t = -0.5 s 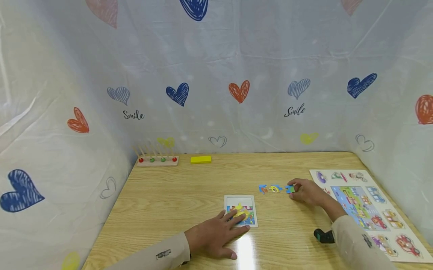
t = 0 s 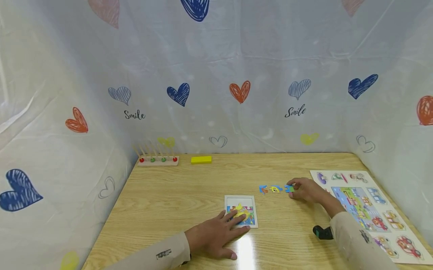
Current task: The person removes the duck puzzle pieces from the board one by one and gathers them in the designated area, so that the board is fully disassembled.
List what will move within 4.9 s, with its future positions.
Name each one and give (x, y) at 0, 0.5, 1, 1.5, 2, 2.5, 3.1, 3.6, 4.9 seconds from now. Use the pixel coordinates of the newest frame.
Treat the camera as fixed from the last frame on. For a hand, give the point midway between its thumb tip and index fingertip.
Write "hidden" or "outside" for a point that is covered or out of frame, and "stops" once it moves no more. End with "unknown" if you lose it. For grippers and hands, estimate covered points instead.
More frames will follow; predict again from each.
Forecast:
right hand: (287, 191) (287, 191) (287, 191) (289, 191) (283, 189) (272, 190) (247, 199) (236, 209) (235, 212)

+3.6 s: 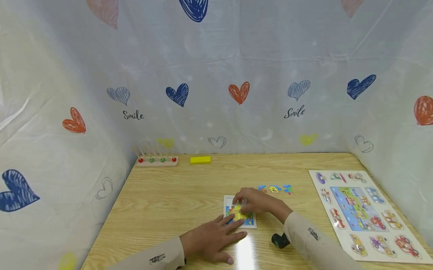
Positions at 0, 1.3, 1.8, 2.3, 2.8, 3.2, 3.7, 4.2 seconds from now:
blue and orange puzzle piece: (230, 208) (230, 208) (230, 209) (229, 208) (231, 208) (232, 205) (239, 198) (245, 195)
right hand: (235, 209) (234, 212) (235, 211) (231, 211) (231, 211) (232, 208) (239, 201) (243, 197)

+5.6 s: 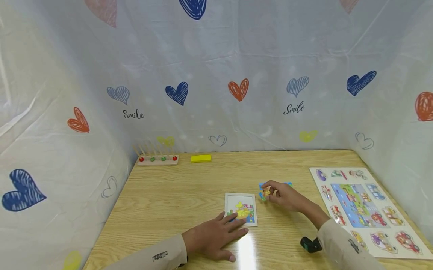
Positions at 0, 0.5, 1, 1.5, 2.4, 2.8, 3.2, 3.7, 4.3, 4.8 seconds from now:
right hand: (263, 194) (265, 198) (266, 203) (265, 202) (266, 201) (265, 200) (266, 200) (266, 200) (257, 201) (245, 203)

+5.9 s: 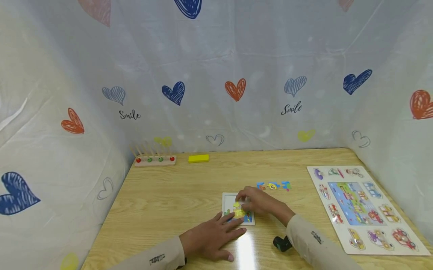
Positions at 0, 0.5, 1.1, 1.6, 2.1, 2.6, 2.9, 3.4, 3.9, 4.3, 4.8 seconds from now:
yellow puzzle piece: (237, 206) (238, 205) (237, 204) (236, 204) (237, 202) (242, 200) (244, 202) (250, 205) (254, 205) (258, 203) (267, 204)
right hand: (238, 205) (238, 205) (235, 205) (233, 205) (234, 200) (238, 198) (241, 200) (246, 201) (251, 205) (256, 204) (265, 206)

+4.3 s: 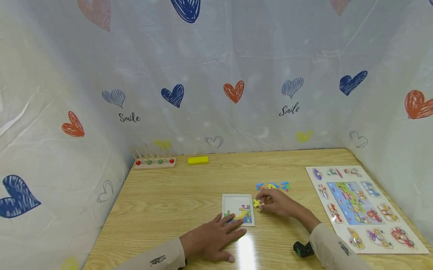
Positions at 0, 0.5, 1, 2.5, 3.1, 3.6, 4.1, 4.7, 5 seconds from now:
yellow puzzle piece: (258, 204) (267, 205) (270, 203) (276, 199) (275, 198) (274, 198) (274, 199) (274, 195) (274, 195)
right hand: (256, 204) (265, 206) (270, 206) (277, 199) (275, 200) (276, 199) (276, 199) (278, 198) (273, 197)

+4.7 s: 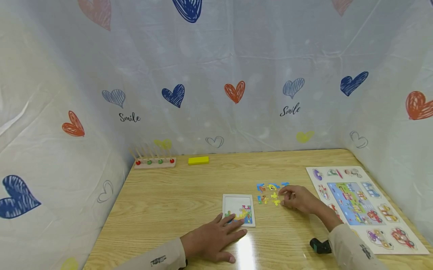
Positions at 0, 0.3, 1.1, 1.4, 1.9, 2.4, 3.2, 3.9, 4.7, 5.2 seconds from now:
pink and purple puzzle piece: (247, 208) (247, 208) (247, 208) (247, 208) (247, 208) (246, 208) (246, 208) (246, 205) (255, 200) (261, 201)
right hand: (278, 199) (273, 197) (248, 207) (245, 209) (242, 211) (242, 211) (243, 211) (243, 206) (251, 199) (259, 199)

